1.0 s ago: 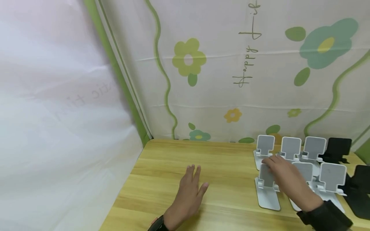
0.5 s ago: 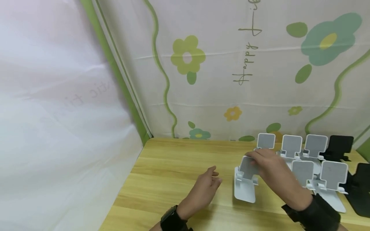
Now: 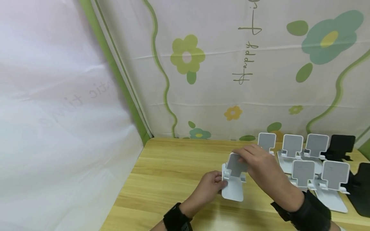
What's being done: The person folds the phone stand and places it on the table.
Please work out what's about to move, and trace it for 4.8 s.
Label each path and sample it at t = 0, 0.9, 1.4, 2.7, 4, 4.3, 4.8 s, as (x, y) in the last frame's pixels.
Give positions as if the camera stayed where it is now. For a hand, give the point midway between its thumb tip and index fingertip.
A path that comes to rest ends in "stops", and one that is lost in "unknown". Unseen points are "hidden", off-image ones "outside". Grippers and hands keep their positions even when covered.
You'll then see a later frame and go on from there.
white folding phone stand: (234, 178) (231, 172) (231, 172) (229, 171) (222, 167) (222, 166) (219, 163)
left hand: (229, 182) (226, 179) (226, 180) (224, 177) (218, 168) (218, 168) (215, 165)
right hand: (239, 158) (231, 164) (232, 164) (232, 154) (224, 177) (221, 181) (219, 178)

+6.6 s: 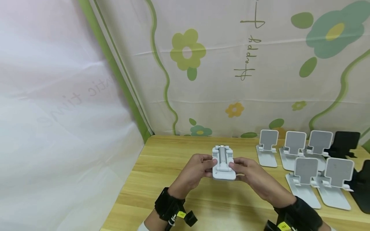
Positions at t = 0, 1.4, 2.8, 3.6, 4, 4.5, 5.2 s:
white folding phone stand: (223, 162) (220, 159) (155, 149) stops
white folding phone stand: (305, 182) (305, 182) (302, 181) (294, 177) (268, 170) (250, 170) (245, 160)
left hand: (218, 161) (220, 172) (155, 159) (179, 143) (228, 159) (242, 177) (238, 172)
right hand: (230, 164) (236, 164) (302, 164) (294, 160) (276, 152) (259, 153) (249, 151)

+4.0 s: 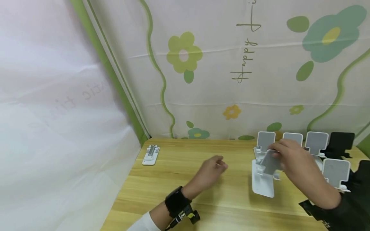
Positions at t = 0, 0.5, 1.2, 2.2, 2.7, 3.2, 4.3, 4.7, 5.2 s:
white folding phone stand: (265, 174) (247, 175) (242, 165) (240, 169) (237, 169) (229, 158) (233, 159) (232, 159) (232, 162)
left hand: (225, 162) (239, 179) (235, 174) (233, 176) (230, 171) (224, 160) (226, 158) stops
right hand: (273, 155) (256, 156) (246, 154) (246, 147) (239, 154) (232, 171) (241, 157) (241, 157) (240, 161)

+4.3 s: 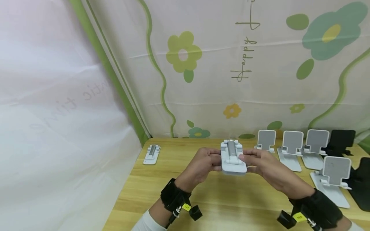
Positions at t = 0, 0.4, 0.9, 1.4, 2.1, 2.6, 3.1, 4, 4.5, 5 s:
white folding phone stand: (233, 157) (233, 158) (232, 160) (234, 156) (198, 152) (170, 149) (167, 151) (168, 152) (169, 152) (166, 155)
white folding phone stand: (334, 182) (334, 182) (334, 182) (334, 182) (334, 182) (331, 181) (331, 181) (331, 182) (319, 174) (256, 163)
left hand: (226, 157) (227, 155) (226, 156) (237, 166) (199, 161) (171, 158) (167, 160) (169, 162) (172, 159) (225, 161)
right hand: (241, 155) (241, 156) (241, 159) (240, 163) (282, 153) (335, 159) unknown

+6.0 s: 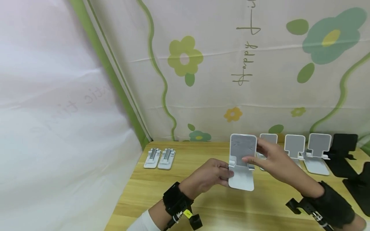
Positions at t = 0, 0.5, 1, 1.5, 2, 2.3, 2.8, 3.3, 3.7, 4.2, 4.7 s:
white folding phone stand: (242, 162) (243, 167) (242, 168) (236, 168) (229, 160) (228, 158) (226, 155) (229, 158) (228, 157) (231, 159) (230, 154)
left hand: (237, 176) (238, 178) (237, 179) (231, 177) (226, 166) (225, 164) (222, 160) (223, 160) (225, 159) (227, 158) (233, 167)
right hand: (244, 151) (244, 154) (244, 148) (241, 152) (232, 172) (230, 173) (237, 154) (237, 159) (237, 160) (239, 165) (237, 165)

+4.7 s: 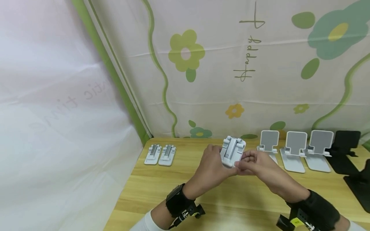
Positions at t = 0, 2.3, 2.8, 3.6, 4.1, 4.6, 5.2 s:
white folding phone stand: (232, 151) (183, 155) (183, 155) (181, 158) stops
black folding phone stand: (361, 185) (361, 185) (324, 173) (275, 158) (246, 161) (243, 158) (241, 155)
left hand: (235, 164) (184, 166) (186, 167) (232, 158) (239, 172) (235, 168) (235, 168)

